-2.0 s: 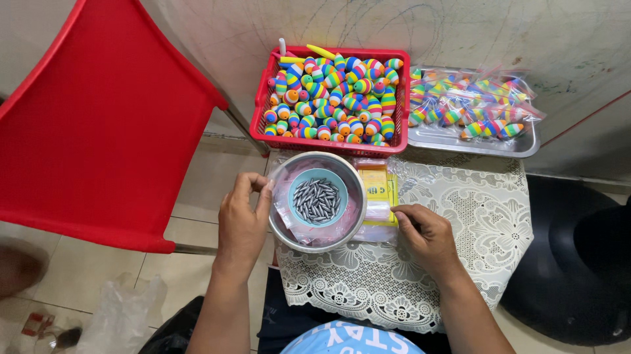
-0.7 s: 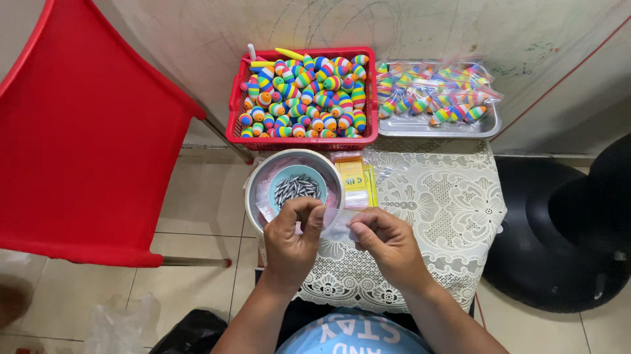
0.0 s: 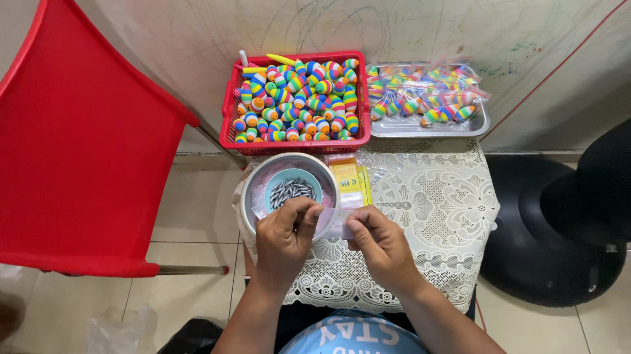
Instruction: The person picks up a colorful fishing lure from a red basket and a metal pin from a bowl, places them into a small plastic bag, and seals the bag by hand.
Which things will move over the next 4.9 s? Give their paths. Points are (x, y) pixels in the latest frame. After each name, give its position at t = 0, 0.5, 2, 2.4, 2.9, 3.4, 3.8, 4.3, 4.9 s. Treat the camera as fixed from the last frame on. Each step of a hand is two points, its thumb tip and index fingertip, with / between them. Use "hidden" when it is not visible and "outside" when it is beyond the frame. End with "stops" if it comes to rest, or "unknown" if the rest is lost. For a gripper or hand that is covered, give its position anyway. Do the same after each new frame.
small clear zip bag: (334, 222) (342, 216) (248, 211) (254, 212) (251, 209) (326, 204) (350, 215) (352, 216) (359, 206)
rainbow striped fishing lure: hidden hidden (320, 114) (301, 185) (293, 199) stops
left hand: (318, 211)/(315, 209) (334, 213)/(336, 212) (222, 213)/(232, 213) (228, 212)/(238, 214) (226, 212)/(234, 214) (315, 201)/(316, 202) (331, 219)/(332, 212) (330, 219)/(331, 214) (368, 228)/(348, 185)
right hand: (352, 224)/(350, 233) (359, 213)/(354, 209) (328, 122)/(324, 110) (308, 196)/(303, 178) (330, 188)/(327, 181) (380, 197)/(367, 184) (369, 213)/(368, 202) (375, 208)/(373, 208) (380, 202)/(380, 200)

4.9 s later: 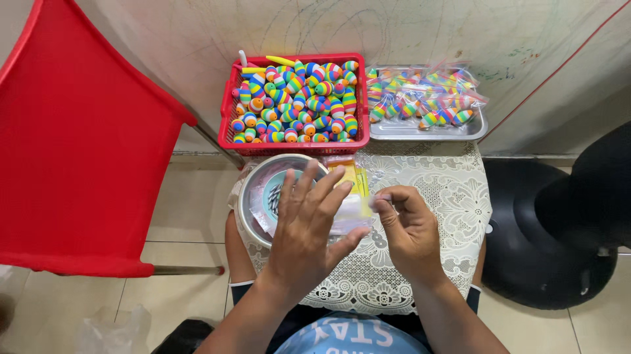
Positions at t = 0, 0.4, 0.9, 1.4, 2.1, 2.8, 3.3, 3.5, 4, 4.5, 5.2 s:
small clear zip bag: (359, 207) (370, 210) (362, 215) (366, 228) (361, 229) (369, 232) (354, 227) (350, 223) (351, 230) (350, 228) (227, 227)
left hand: (368, 230)/(349, 186) (368, 201)/(371, 198) (357, 201)/(358, 204) (374, 254)/(381, 209) (375, 232)/(373, 202) (346, 228)/(349, 230) (328, 219)/(338, 228) (320, 220)/(315, 201) (361, 240)/(354, 211) (366, 241)/(352, 214) (246, 224)/(238, 213)
right hand: (379, 204)/(380, 202) (384, 204)/(380, 205) (375, 205)/(377, 211) (351, 238)/(386, 244) (364, 241)/(372, 228) (385, 247)/(380, 241) (373, 237)/(373, 230) (369, 235)/(370, 227) (344, 248)/(346, 246) (350, 240)/(350, 241) (341, 215)/(341, 208)

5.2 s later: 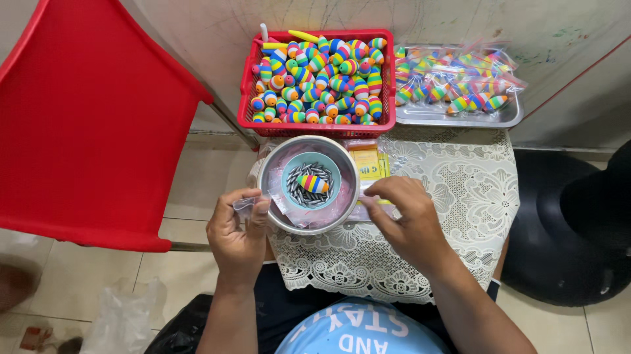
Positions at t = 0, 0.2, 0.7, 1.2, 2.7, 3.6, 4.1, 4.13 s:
small clear zip bag: (246, 207) (262, 213) (277, 215) (283, 212) (380, 205) (373, 204) (363, 203) (363, 203)
rainbow striped fishing lure: (314, 184) (310, 186) (317, 185) (325, 184) (393, 201) (368, 206) (355, 203) (354, 203)
left hand: (266, 206)/(257, 194) (288, 214)/(267, 189) (307, 218)/(283, 189) (312, 216)/(288, 188) (407, 216)/(396, 176) (390, 227)/(380, 188) (382, 215)/(375, 195) (382, 215)/(375, 195)
right hand: (363, 200)/(363, 194) (319, 196)/(320, 185) (305, 187)/(302, 179) (322, 191)/(312, 174) (375, 217)/(411, 196) (397, 212)/(392, 216) (384, 222)/(397, 204) (383, 223)/(395, 202)

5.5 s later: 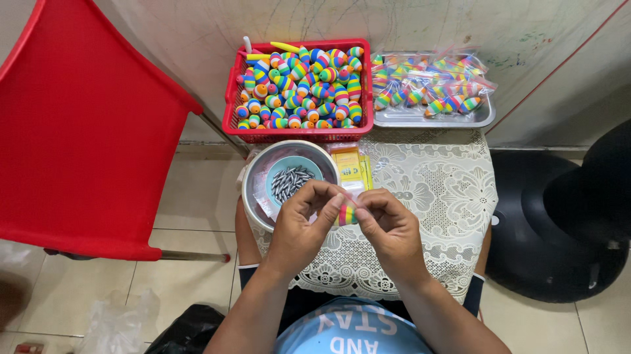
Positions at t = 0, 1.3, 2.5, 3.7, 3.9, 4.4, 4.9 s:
small clear zip bag: (344, 207) (338, 220) (340, 214) (337, 207) (344, 208) (429, 98) (420, 103)
rainbow striped fishing lure: (345, 213) (338, 226) (339, 219) (335, 212) (344, 212) (426, 102) (418, 108)
left hand: (342, 198)/(342, 200) (348, 211)/(344, 215) (342, 204)/(337, 208) (331, 195)/(330, 199) (344, 202)/(341, 201) (317, 200)/(309, 177) (316, 201)/(311, 183)
right hand: (358, 210)/(358, 210) (347, 215)/(349, 217) (346, 222)/(346, 222) (349, 216)/(347, 209) (350, 211)/(339, 201) (440, 94)/(440, 93) (427, 92)/(426, 95)

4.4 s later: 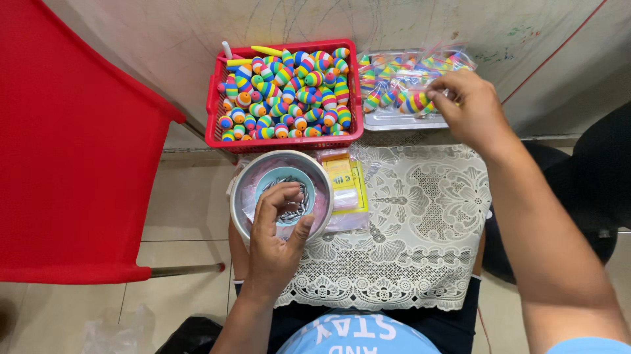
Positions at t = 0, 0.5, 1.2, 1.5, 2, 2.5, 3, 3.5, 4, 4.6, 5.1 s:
small clear zip bag: (419, 98) (410, 102) (409, 105) (403, 110) (403, 108) (407, 107) (404, 114) (405, 115) (413, 104) stops
rainbow striped fishing lure: (416, 102) (407, 106) (407, 111) (402, 115) (404, 110) (405, 111) (407, 109) (409, 108) stops
left hand: (309, 218)/(299, 192) (308, 218)/(302, 197) (300, 216)/(290, 192) (306, 221)/(296, 195) (307, 222)/(299, 198) (306, 224)/(300, 200) (308, 225)/(303, 203) (288, 224)/(283, 198) (241, 222)/(235, 202) (316, 118)/(312, 109) (344, 102)/(340, 73)
right hand: (431, 94)/(431, 93) (416, 90)/(416, 93) (425, 93)/(424, 90) (402, 117)/(398, 116) (402, 111)/(401, 105) (415, 102)/(408, 97) (403, 113)/(401, 120) (408, 115)/(401, 116) (425, 112)/(419, 102) (390, 201)/(387, 191) (391, 203)/(392, 191)

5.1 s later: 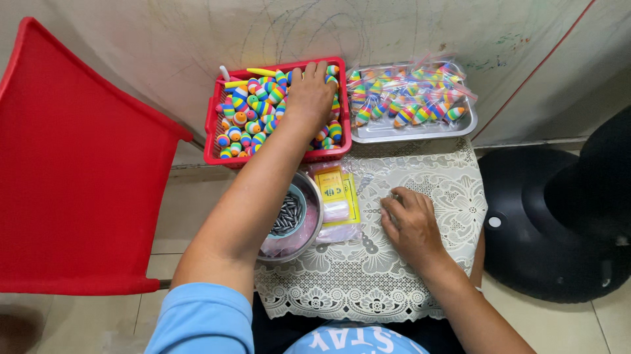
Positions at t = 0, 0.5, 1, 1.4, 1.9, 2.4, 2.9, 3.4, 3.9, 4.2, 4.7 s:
rainbow striped fishing lure: hidden hidden (315, 75) (306, 85) (276, 198) (296, 203) stops
small clear zip bag: hidden hidden hidden hidden hidden hidden hidden hidden (257, 230) (252, 229) (236, 216)
left hand: (336, 115)/(331, 87) (340, 118)/(330, 82) (335, 112)/(333, 93) (317, 96)/(301, 82) (292, 202)/(275, 183) (235, 216)/(233, 207) (247, 216)/(248, 199) (259, 240)/(245, 218) (251, 229)/(250, 221) (247, 231)/(248, 228) (223, 212)/(224, 209)

